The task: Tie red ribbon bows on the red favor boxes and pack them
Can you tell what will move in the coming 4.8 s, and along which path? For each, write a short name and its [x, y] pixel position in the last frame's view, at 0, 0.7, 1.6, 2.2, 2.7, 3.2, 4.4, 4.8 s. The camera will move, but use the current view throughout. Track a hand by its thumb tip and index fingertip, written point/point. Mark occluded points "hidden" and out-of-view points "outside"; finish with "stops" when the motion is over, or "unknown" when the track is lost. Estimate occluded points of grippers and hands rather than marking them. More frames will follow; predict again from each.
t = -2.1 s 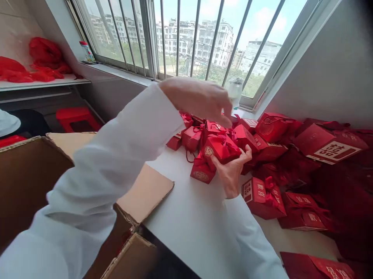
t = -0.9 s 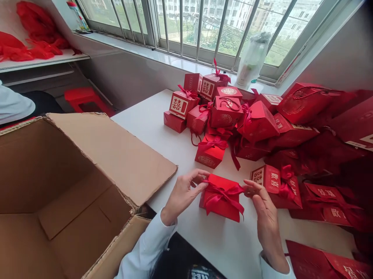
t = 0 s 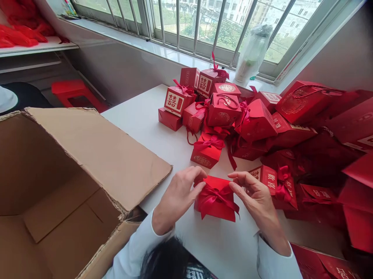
plain red favor box with ribbon bow: [216, 199] [217, 198] [233, 198] [234, 198] [233, 197] [232, 197] [233, 194] [233, 194]
red favor box with gold characters and bow: [326, 267] [326, 267] [326, 267] [326, 267] [326, 267] [326, 267] [312, 277] [298, 230]
left hand: [205, 182]/[208, 182] [204, 180]/[208, 185] [221, 176]/[228, 178] [224, 182]/[231, 181] [232, 208]/[232, 203] [228, 202]/[220, 211] outside/[327, 275] [298, 268]/[328, 276]
right hand: [232, 183]/[229, 179] [230, 184]/[227, 179] [252, 189]/[251, 181] [252, 191]/[252, 179] [255, 201]/[255, 195] [259, 208]/[248, 200] outside outside

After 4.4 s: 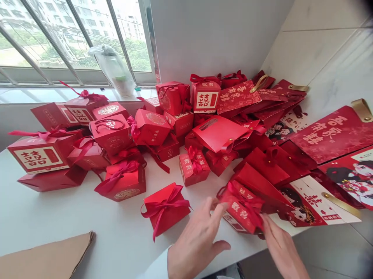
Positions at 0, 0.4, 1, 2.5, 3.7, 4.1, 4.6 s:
plain red favor box with ribbon bow: [167, 208] [167, 208] [167, 208] [169, 214] stops
red favor box with gold characters and bow: [242, 208] [220, 188] [212, 191] [221, 193] stops
flat plain red gift bag: [262, 188] [262, 190] [256, 193] [245, 186] stops
left hand: [225, 247]/[230, 210] [227, 217]/[237, 205] [217, 213]/[223, 205] [141, 215]/[148, 210] [151, 231]/[154, 237] [153, 234]/[154, 260] [156, 234]/[160, 232]
right hand: [260, 216]/[252, 216] [281, 209]/[299, 203] [267, 181]/[270, 182] [175, 195]/[176, 182] [177, 197]/[175, 191] [178, 197]/[176, 201] [172, 199]/[175, 201]

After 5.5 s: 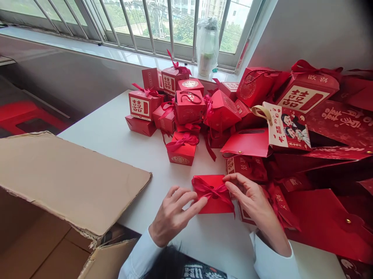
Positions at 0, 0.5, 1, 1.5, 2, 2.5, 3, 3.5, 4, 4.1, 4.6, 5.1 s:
left hand: [193, 201]/[206, 199] [195, 201]/[202, 209] [195, 203]/[204, 204] [207, 214]/[210, 207] [201, 208]/[207, 208] [199, 205]/[205, 207] [198, 206]/[205, 211] [202, 213]/[202, 218] [195, 181]/[190, 186] [195, 181]/[192, 187] [194, 178]/[200, 177] [194, 179]/[203, 177]
right hand: [225, 182]/[223, 182] [225, 181]/[222, 180] [224, 186]/[221, 178] [226, 182]/[223, 179] [223, 187]/[223, 186] [224, 183]/[224, 184] [228, 179]/[226, 185] [227, 181]/[225, 185] [215, 187]/[211, 186] [210, 187]/[207, 186] [217, 192]/[218, 187] [230, 200]/[224, 204]

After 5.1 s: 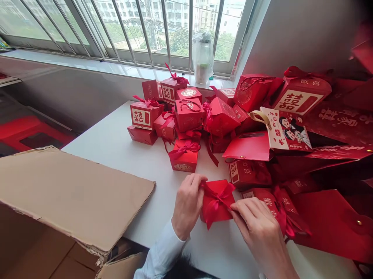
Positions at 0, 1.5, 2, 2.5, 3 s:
plain red favor box with ribbon bow: [217, 201] [222, 203] [229, 213] [219, 210] [202, 207]
left hand: [199, 186]/[208, 184] [229, 222]/[223, 184] [233, 240]/[230, 180] [227, 227]/[213, 173] [209, 240]/[201, 178]
right hand: [237, 206]/[231, 211] [242, 195]/[235, 186] [239, 182]/[234, 175] [252, 186]/[244, 180] [235, 195]/[227, 190]

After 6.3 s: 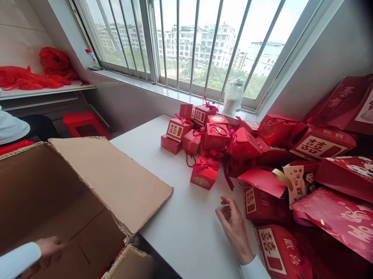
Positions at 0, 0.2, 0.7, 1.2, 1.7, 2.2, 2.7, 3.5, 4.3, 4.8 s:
red favor box with gold emblem and bow: [205, 173] [205, 173] [212, 181] [227, 197] [218, 193] [223, 193] [224, 194] [227, 194] stops
right hand: [218, 208]/[220, 199] [206, 187]/[220, 170] [208, 189]/[226, 172] [225, 210]/[251, 196] [225, 183]/[220, 183] [233, 183]/[228, 184] [239, 188]/[236, 184] [247, 196]/[244, 194] [248, 196]/[247, 187] [248, 196]/[246, 187]

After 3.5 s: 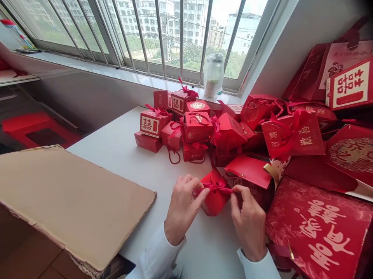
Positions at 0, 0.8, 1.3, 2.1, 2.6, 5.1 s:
red favor box with gold emblem and bow: [214, 193] [215, 194] [216, 194] [214, 209] [215, 215] [208, 226]
left hand: [207, 187]/[203, 197] [210, 192]/[214, 188] [213, 190]/[216, 192] [204, 219]/[197, 232] [214, 197]/[212, 199] [154, 158]/[158, 155]
right hand: [235, 193]/[231, 191] [235, 192]/[234, 182] [236, 193]/[233, 182] [235, 195]/[236, 187] [224, 226]/[227, 229] unknown

